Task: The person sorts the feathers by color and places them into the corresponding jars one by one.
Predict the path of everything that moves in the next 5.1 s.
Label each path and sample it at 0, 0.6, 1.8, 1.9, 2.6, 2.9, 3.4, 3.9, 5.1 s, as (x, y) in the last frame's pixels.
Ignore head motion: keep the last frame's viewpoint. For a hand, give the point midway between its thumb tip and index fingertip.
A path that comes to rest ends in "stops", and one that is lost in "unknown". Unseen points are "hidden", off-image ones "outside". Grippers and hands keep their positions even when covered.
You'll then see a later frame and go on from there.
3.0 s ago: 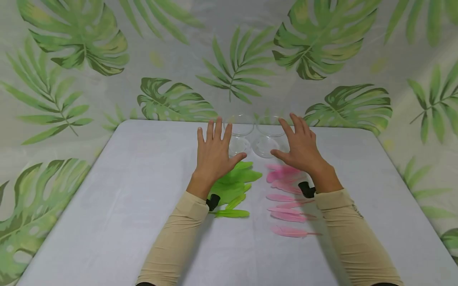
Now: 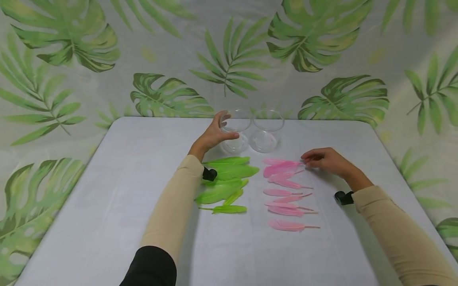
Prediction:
large bright pink feather: (281, 168) (281, 169) (286, 154) (286, 153) (279, 115) (263, 100) (250, 101) (243, 110) (240, 122)
right hand: (306, 161) (304, 163) (308, 147) (308, 146) (300, 109) (285, 93) (270, 92) (262, 100) (256, 108)

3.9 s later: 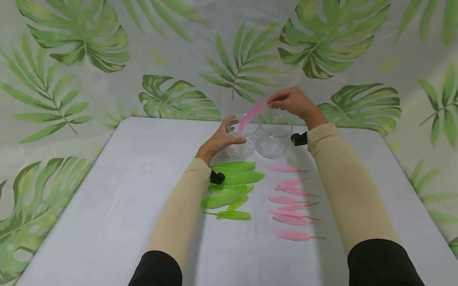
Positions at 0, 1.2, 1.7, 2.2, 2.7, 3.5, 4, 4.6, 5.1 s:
large bright pink feather: (251, 114) (247, 126) (243, 135) (244, 134) (248, 144) stops
right hand: (270, 104) (264, 113) (256, 122) (255, 123) (264, 119) (315, 158) (306, 170) (306, 170) (307, 161)

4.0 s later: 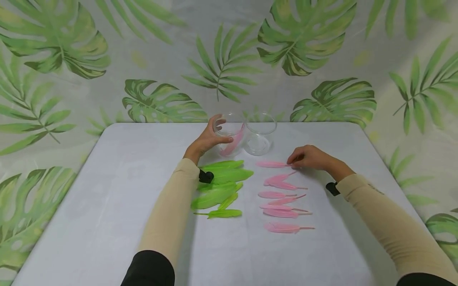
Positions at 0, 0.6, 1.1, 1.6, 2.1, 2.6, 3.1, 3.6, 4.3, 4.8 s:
pink feather: (273, 164) (273, 170) (273, 160) (270, 148) (274, 136) (265, 112) (251, 108) (240, 116) (234, 120) (229, 124)
right hand: (292, 165) (292, 165) (292, 156) (288, 149) (294, 137) (289, 114) (273, 106) (263, 110) (254, 113) (245, 116)

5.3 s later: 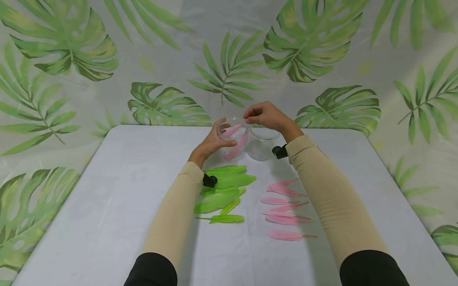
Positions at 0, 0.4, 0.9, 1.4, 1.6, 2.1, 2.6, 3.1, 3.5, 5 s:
pink feather: (233, 130) (232, 132) (238, 142) stops
pink feather: (281, 184) (281, 184) (281, 184) (281, 184) (281, 184) (281, 184) (282, 184) (281, 183) (273, 175) (279, 162)
right hand: (248, 120) (246, 120) (245, 118) (270, 121) (285, 130) (305, 171) (299, 178) (299, 175) (295, 168) (299, 153)

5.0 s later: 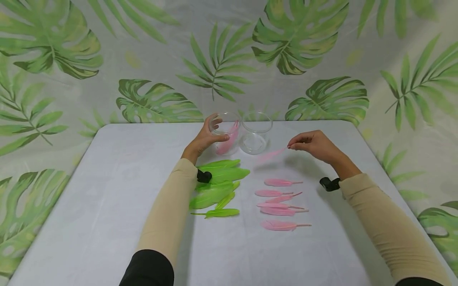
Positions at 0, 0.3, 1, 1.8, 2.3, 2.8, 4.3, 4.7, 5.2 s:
pink feather: (271, 156) (274, 141) (249, 118) (230, 126) (224, 125) (222, 127) hidden hidden hidden
right hand: (291, 146) (296, 132) (270, 107) (245, 110) (240, 112) (235, 114) (265, 127) (295, 159) (301, 181)

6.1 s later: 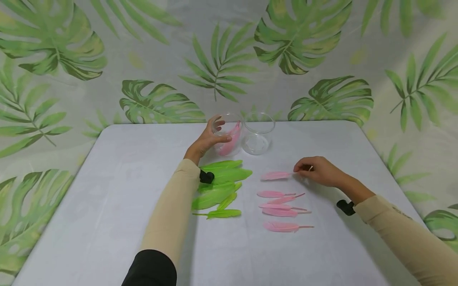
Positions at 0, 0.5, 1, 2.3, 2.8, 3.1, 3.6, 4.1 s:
pink feather: (278, 176) (275, 171) (272, 165) (234, 115) (227, 120) (226, 124) (225, 125) (228, 132)
right hand: (299, 173) (293, 163) (289, 152) (247, 99) (240, 105) (237, 107) (235, 110) (234, 113)

